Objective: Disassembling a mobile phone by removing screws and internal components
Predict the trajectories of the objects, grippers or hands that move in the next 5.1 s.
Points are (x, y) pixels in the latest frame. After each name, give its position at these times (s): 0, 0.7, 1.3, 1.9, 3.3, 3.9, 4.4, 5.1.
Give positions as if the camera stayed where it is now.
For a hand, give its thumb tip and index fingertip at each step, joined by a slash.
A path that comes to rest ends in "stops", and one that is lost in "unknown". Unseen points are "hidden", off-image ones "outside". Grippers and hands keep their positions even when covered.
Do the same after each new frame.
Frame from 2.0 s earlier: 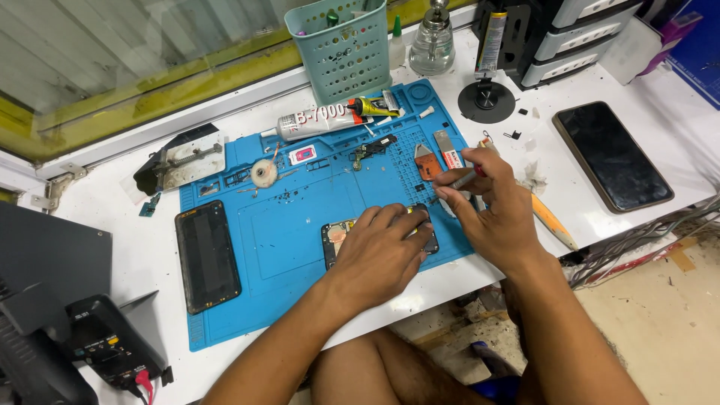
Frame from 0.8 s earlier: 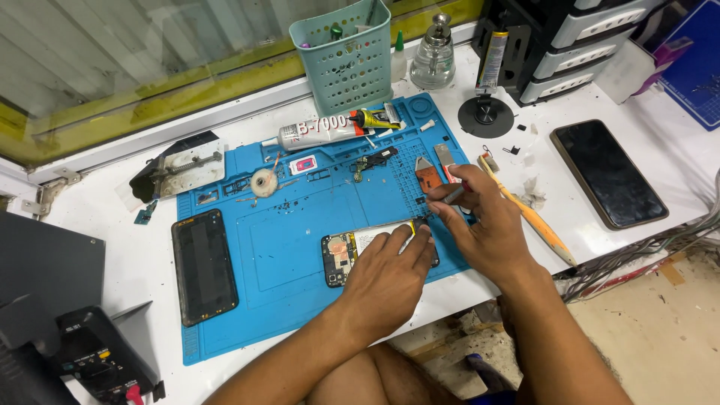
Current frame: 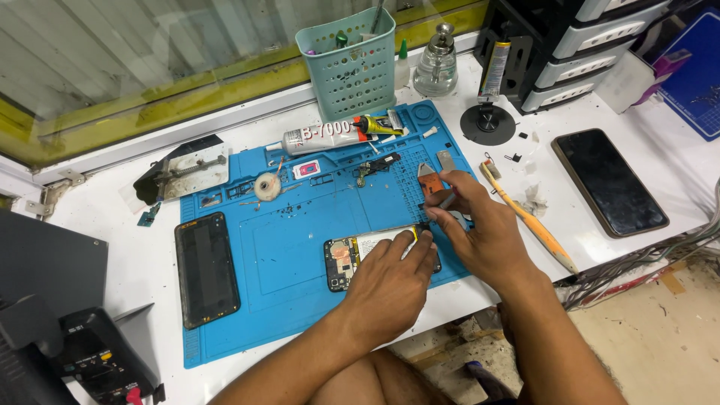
silver precision screwdriver with red cap: (446, 202) (439, 191) (446, 187) (449, 189) (449, 198) (455, 197) (484, 199) (487, 218)
left hand: (418, 276)/(432, 248) (426, 281)/(432, 247) (428, 285)/(432, 245) (429, 286)/(433, 245) (432, 260)/(410, 266) (427, 254)/(404, 272) (421, 244)/(421, 228) (420, 245)/(422, 246)
right hand: (433, 213)/(443, 178) (432, 204)/(435, 163) (418, 204)/(441, 169) (433, 195)/(441, 162) (439, 210)/(448, 161) (435, 213)/(458, 162) (455, 207)/(502, 163) (451, 229)/(506, 181)

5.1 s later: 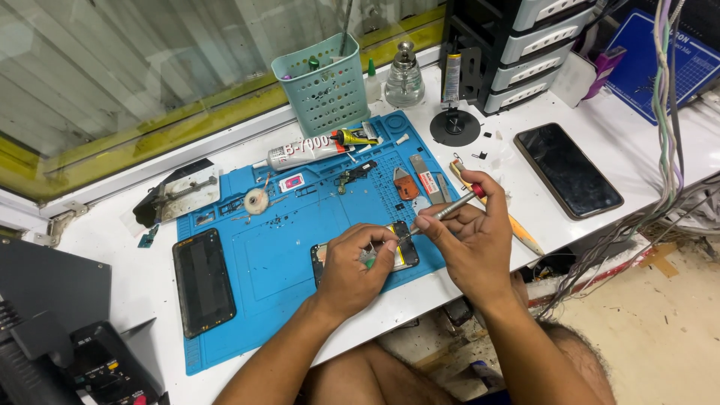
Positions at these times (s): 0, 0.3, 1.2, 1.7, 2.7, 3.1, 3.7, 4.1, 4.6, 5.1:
silver precision screwdriver with red cap: (451, 209) (450, 210) (458, 210) (458, 213) (453, 210) (455, 211) (454, 212) (454, 216) (436, 230) (434, 228)
left hand: (393, 238)/(396, 239) (384, 236)/(395, 240) (386, 235)/(396, 243) (391, 236)/(394, 244) (392, 244)/(400, 241) (394, 244)/(400, 244) (392, 244)/(400, 240) (391, 248)/(400, 238) (406, 270)/(411, 253) (407, 269)/(410, 255)
right hand: (421, 222)/(464, 174) (422, 220)/(468, 175) (431, 219)/(481, 177) (430, 223)/(480, 179) (425, 221)/(465, 180) (427, 222)/(467, 181) (426, 224)/(466, 181) (428, 231)/(461, 186) (420, 246)/(429, 203) (420, 245)/(427, 202)

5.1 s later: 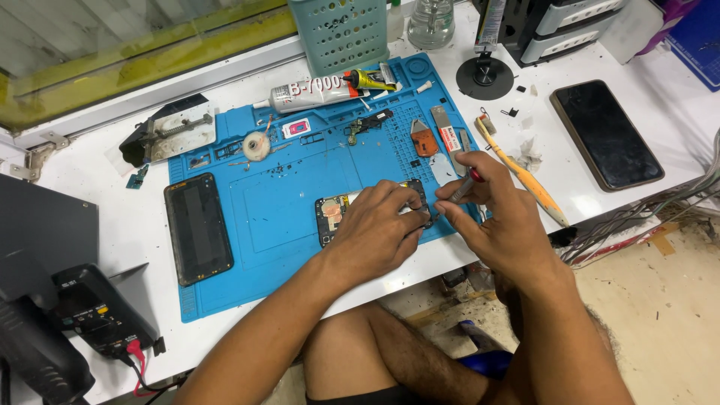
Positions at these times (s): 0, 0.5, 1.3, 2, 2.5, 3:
silver precision screwdriver with red cap: (461, 190) (461, 191) (454, 193) (466, 196) (460, 193) (479, 182)
left hand: (422, 232)/(426, 218) (421, 232)/(425, 218) (419, 233)/(423, 218) (417, 234)/(420, 221) (419, 234)/(422, 221) (413, 215)/(415, 207)
right hand: (442, 208)/(458, 159) (441, 208)/(457, 160) (446, 207)/(450, 167) (438, 201)/(467, 166) (447, 208)/(456, 159) (456, 202)/(489, 145)

